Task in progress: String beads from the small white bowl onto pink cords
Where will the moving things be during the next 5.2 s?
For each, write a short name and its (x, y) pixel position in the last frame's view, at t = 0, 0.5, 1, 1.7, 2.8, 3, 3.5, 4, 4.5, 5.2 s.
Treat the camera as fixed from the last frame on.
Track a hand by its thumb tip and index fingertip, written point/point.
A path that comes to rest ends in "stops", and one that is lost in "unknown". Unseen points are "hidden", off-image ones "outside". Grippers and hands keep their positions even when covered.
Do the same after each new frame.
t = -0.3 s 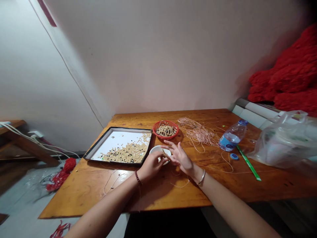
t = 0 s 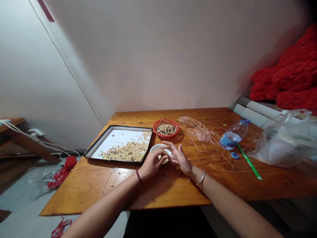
pink cord strung with beads: (168, 156) (174, 159) (174, 159) (175, 158) (168, 150) (168, 150) (167, 152) (165, 145) (168, 151) (173, 151)
left hand: (168, 157)/(170, 159) (170, 159)/(170, 162) (171, 160)/(172, 162) (171, 160)/(173, 160) (164, 150)/(163, 152) (164, 149)/(163, 151) (163, 149)/(160, 151) (163, 151)/(165, 152) (163, 153)/(163, 153) (163, 154)/(164, 153)
right hand: (180, 144)/(163, 142) (177, 147)/(160, 145) (175, 150)/(160, 146) (176, 150)/(161, 146) (170, 150)/(172, 149) (171, 149)/(174, 148) (170, 146)/(172, 152) (174, 143)/(175, 147) (171, 146)/(172, 149) (177, 143)/(178, 145)

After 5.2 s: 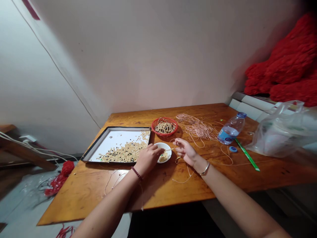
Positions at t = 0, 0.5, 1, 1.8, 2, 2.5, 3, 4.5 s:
pink cord strung with beads: (172, 149) (171, 146) (169, 147) (171, 144) (172, 145) (170, 150) (169, 148) (165, 152)
left hand: (163, 152)/(164, 152) (159, 149)/(160, 148) (158, 150)/(160, 147) (157, 149)/(158, 148) (157, 149)/(158, 147) (160, 152)/(162, 151) (161, 151)/(161, 148) (163, 154)/(161, 148)
right hand: (176, 140)/(177, 143) (172, 143)/(176, 141) (169, 148)/(170, 149) (174, 144)/(174, 148) (177, 142)/(175, 146) (175, 143)/(170, 143) (171, 145)/(172, 152) (167, 150)/(168, 155)

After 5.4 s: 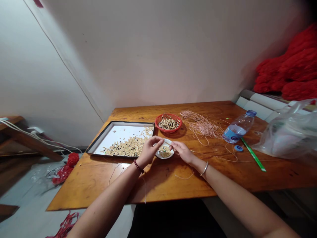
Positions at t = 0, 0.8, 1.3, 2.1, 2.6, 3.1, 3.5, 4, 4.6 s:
pink cord strung with beads: (168, 144) (168, 145) (166, 146) (168, 145) (167, 143) (168, 140) (170, 143) (174, 140) (179, 137)
left hand: (164, 142)/(164, 142) (167, 146)/(165, 144) (164, 143)/(162, 143) (163, 142)/(162, 143) (159, 137)/(156, 138) (155, 134)/(152, 136) (158, 137)/(155, 139) (163, 141)/(161, 142) (161, 145)/(165, 142)
right hand: (171, 143)/(170, 150) (170, 144)/(170, 151) (168, 146)/(166, 150) (171, 143)/(165, 147) (171, 143)/(169, 151) (172, 142)/(172, 148) (174, 142)/(174, 148) (177, 138)/(178, 143) (181, 134)/(182, 139)

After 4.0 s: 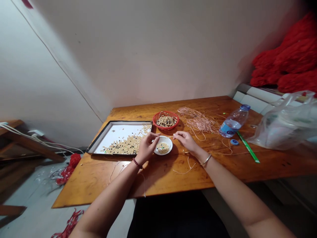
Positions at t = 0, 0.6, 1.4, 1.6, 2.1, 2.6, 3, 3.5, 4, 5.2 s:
pink cord strung with beads: (171, 137) (176, 134) (171, 142) (172, 141) (172, 141) (172, 142) (173, 143) (173, 142) (173, 143) (174, 139)
left hand: (159, 137)/(158, 139) (158, 142)/(162, 138) (159, 144)/(162, 141) (158, 144)/(160, 143) (161, 144)/(161, 142) (163, 145)/(164, 145) (163, 146)/(165, 144) (167, 144)/(166, 143) (167, 143)/(168, 142) (164, 141)/(164, 142)
right hand: (173, 134)/(174, 139) (177, 130)/(178, 135) (173, 140)/(171, 138) (176, 140)/(174, 137) (172, 139)/(173, 142) (171, 142)/(175, 146) (172, 142)/(175, 146) (172, 143)/(175, 146) (173, 143)/(175, 146) (175, 136)/(177, 142)

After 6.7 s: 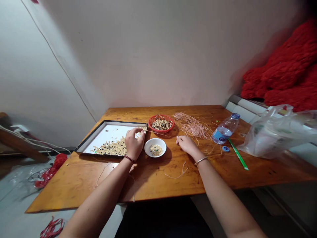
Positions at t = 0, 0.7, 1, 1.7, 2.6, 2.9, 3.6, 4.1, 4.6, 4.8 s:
pink cord strung with beads: (166, 136) (174, 146) (173, 146) (170, 141) (174, 137) (178, 138) (181, 136) (181, 134) (183, 135) (180, 135)
left hand: (142, 132)/(143, 131) (161, 146)/(163, 146) (159, 144)/(160, 145) (153, 139)/(154, 140) (141, 132)/(141, 132) (138, 130)/(139, 131) (128, 128)/(129, 128) (129, 129)/(129, 129) (144, 131)/(144, 131) (153, 138)/(154, 135)
right hand: (175, 137)/(177, 144) (165, 141)/(157, 144) (164, 140)/(163, 146) (167, 137)/(167, 144) (178, 137)/(178, 142) (180, 137)/(180, 142) (181, 134)/(182, 137) (183, 134)/(183, 133) (185, 132)/(185, 131) (181, 133)/(181, 132)

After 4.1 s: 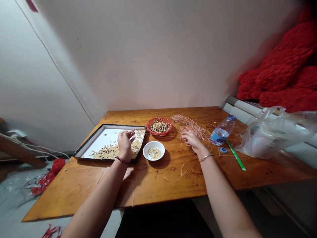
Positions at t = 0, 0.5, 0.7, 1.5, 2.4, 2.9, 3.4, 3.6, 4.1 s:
pink cord strung with beads: (179, 137) (182, 137) (178, 138) (183, 133) (177, 136) (172, 140) (178, 136) (179, 136) (187, 134)
left hand: (128, 133)/(128, 132) (142, 135)/(142, 135) (152, 141)/(152, 139) (169, 139)/(166, 143) (167, 143)/(165, 143) (163, 141)/(162, 140) (156, 144)/(155, 146) (156, 146)/(154, 147) (154, 148)/(153, 148)
right hand: (182, 137)/(182, 135) (184, 135)/(184, 134) (180, 136)/(179, 135) (186, 129)/(186, 129) (176, 133)/(174, 136) (170, 135)/(174, 144) (179, 129)/(183, 137) (180, 129)/(185, 137) (193, 124)/(197, 134)

